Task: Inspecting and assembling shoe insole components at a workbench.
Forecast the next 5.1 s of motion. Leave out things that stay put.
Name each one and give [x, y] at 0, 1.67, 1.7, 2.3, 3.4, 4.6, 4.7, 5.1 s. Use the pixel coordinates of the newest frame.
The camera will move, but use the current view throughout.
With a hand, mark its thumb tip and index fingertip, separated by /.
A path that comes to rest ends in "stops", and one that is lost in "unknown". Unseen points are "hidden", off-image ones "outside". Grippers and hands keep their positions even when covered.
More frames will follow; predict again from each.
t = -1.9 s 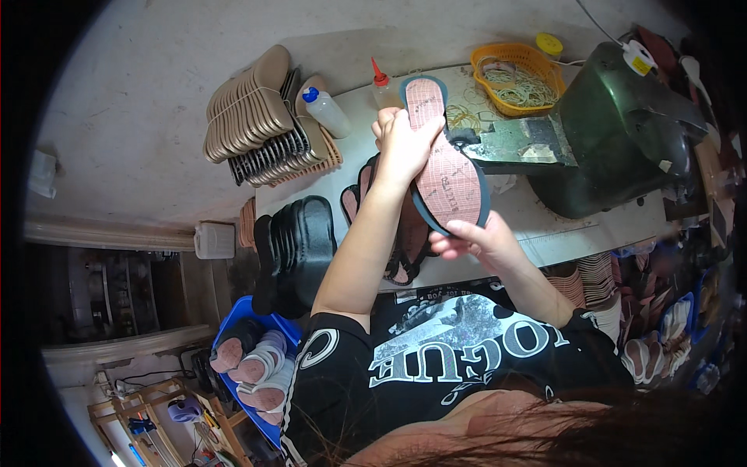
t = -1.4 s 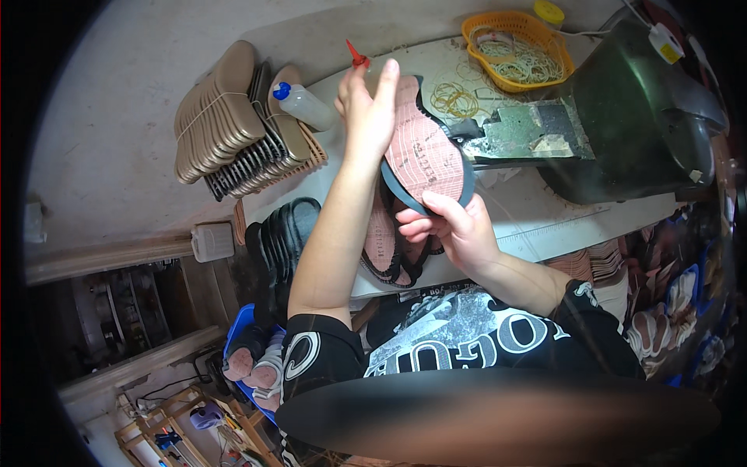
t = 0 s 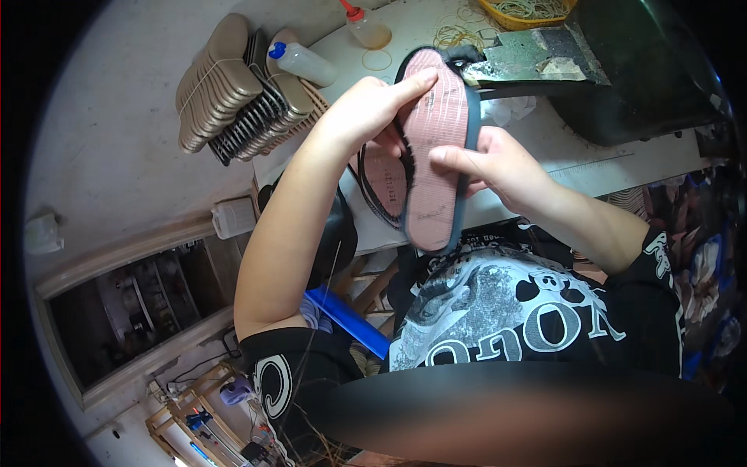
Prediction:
pink insole with black edging: [437, 146] [428, 65] [426, 64] [378, 122] [463, 104] [402, 245] [404, 239] [423, 213]
left hand: [434, 79]/[411, 123] [430, 75]/[438, 46] [432, 77]/[438, 51] [432, 93]/[408, 109] [429, 51]/[402, 91] [387, 215]/[420, 187] [396, 216]/[425, 187] [436, 206]/[439, 188]
right hand: [438, 151]/[433, 162] [454, 94]/[434, 109] [456, 91]/[434, 109] [458, 73]/[434, 100] [495, 125]/[480, 135] [441, 240]/[450, 214] [446, 236]/[451, 215] [454, 222]/[465, 219]

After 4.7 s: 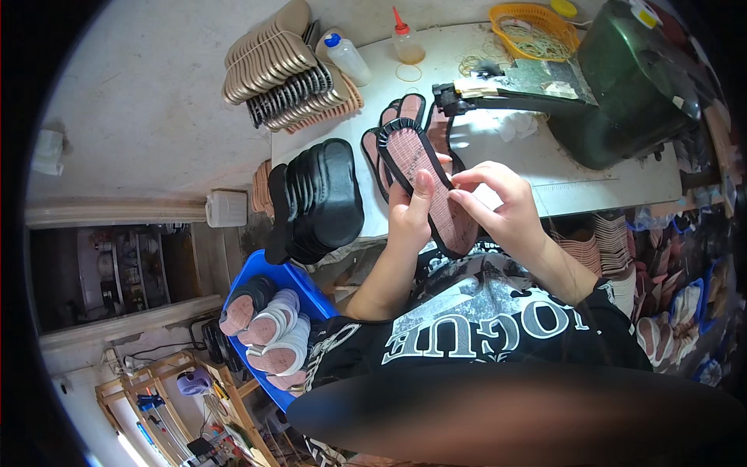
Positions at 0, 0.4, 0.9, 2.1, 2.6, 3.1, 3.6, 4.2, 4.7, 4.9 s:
pink insole with black edging: [430, 187] [441, 177] [445, 169] [457, 91] [381, 155] stops
pink insole with black edging: hidden hidden hidden hidden [342, 187] [341, 191] [383, 160] [453, 174] [456, 170] [447, 161]
left hand: [422, 173]/[442, 162] [451, 175]/[450, 168] [434, 141]/[423, 129] [440, 44]/[424, 55] [346, 214]/[321, 209] [330, 204]/[320, 202] [441, 203]/[429, 196] [440, 159]/[455, 148] [459, 181]/[463, 165] [455, 171]/[451, 163]
right hand: [458, 198]/[462, 183] [460, 197]/[469, 196] [479, 168]/[472, 156] [479, 116]/[469, 136] [433, 239]/[457, 246] [455, 242]/[464, 248] [428, 160]/[408, 154] [480, 170]/[450, 156] [476, 195]/[458, 181] [461, 183]/[458, 185]

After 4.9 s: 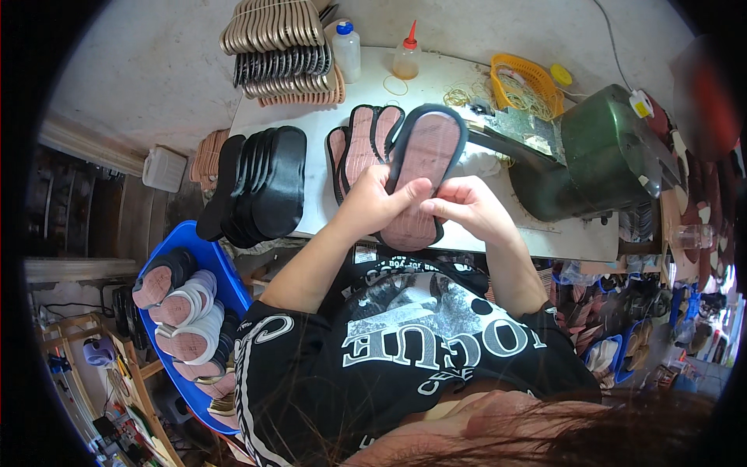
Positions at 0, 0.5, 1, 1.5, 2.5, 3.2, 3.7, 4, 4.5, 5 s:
pink insole with black edging: [420, 177] [432, 177] [437, 139] [445, 126] [409, 104] [424, 164] [444, 155] [449, 143] [439, 116] [440, 109]
left hand: [428, 189]/[422, 180] [447, 191]/[441, 169] [443, 97]/[420, 83] [457, 82]/[427, 80] [436, 108]/[427, 99] [454, 118]/[423, 131] [452, 120]/[420, 122] [444, 105]/[414, 108] [436, 78]/[399, 67] [446, 107]/[438, 97]
right hand: [429, 202]/[423, 203] [434, 228]/[438, 227] [451, 172]/[439, 167] [459, 162]/[440, 166] [473, 118]/[445, 121] [454, 152]/[441, 157] [462, 147]/[454, 153] [451, 205]/[437, 210] [455, 139]/[439, 142] [458, 118]/[435, 118]

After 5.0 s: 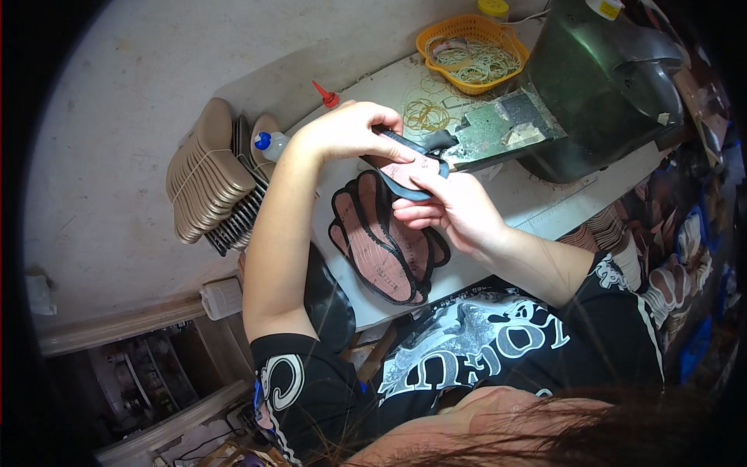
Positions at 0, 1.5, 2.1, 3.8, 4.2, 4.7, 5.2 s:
pink insole with black edging: [399, 161] [453, 213] [395, 235] [357, 252] stops
pink insole with black edging: hidden hidden hidden [463, 253] [426, 222] [418, 187] [414, 168]
left hand: [403, 159]/[390, 148] [412, 163]/[400, 201] [307, 191]/[344, 207] [461, 229]/[462, 214] [447, 222]/[409, 206] [409, 144]/[377, 145] [386, 115]/[371, 137]
right hand: [419, 172]/[400, 180] [484, 234]/[472, 236] [409, 255]/[401, 247] [468, 266]/[442, 255] [453, 246]/[455, 251] [453, 224]/[442, 217] [438, 216]/[425, 225]

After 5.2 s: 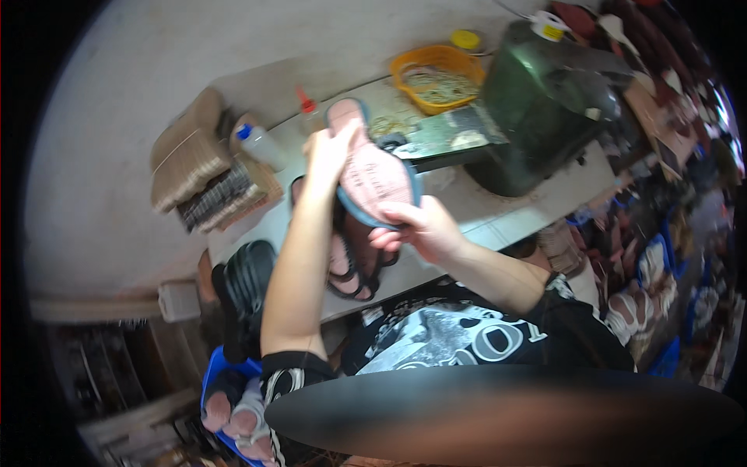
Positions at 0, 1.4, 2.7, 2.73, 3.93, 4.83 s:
pink insole with black edging: [369, 169] [338, 171] [383, 191] [382, 189] [353, 163] [329, 187]
left hand: [351, 123]/[335, 144] [361, 158]/[344, 150] [363, 150]/[359, 173] [361, 146]/[357, 169] [364, 161]/[347, 148] [363, 167]/[347, 173]
right hand: [386, 207]/[374, 217] [386, 161]/[371, 169] [403, 255]/[399, 260] [402, 252]/[397, 256] [390, 173]/[376, 181] [386, 156]/[374, 165]

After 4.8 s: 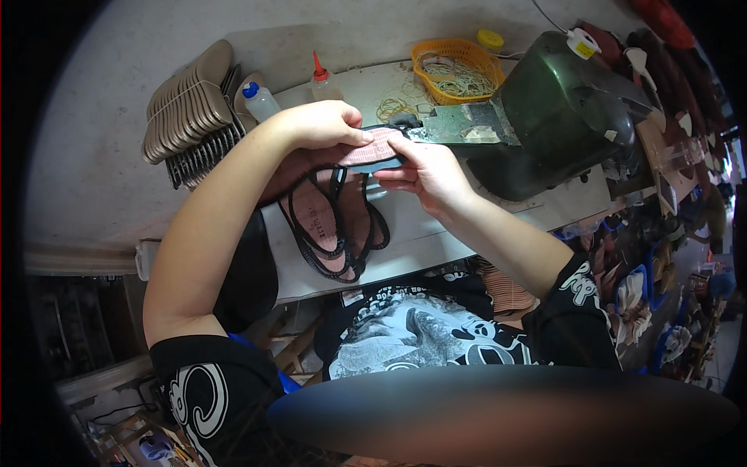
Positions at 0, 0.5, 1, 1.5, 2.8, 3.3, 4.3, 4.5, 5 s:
pink insole with black edging: [333, 158] [323, 197] [413, 184] [379, 156] [369, 189] [370, 143] [325, 178] stops
pink insole with black edging: hidden hidden hidden hidden hidden hidden [298, 210] [370, 189] [382, 198]
left hand: [371, 143]/[354, 147] [365, 141]/[346, 154] [381, 138]/[364, 166] [355, 101]/[345, 128] [352, 154]/[348, 151] [352, 103]/[337, 116] [332, 264]/[319, 272] [350, 203]/[317, 185] [381, 169]/[383, 165]
right hand: [398, 136]/[383, 144] [385, 135]/[377, 150] [430, 209]/[417, 208] [397, 174]/[381, 177] [403, 225]/[387, 216] [395, 159]/[390, 176] [336, 232]/[313, 243] [380, 198]/[362, 192] [399, 221]/[370, 218]

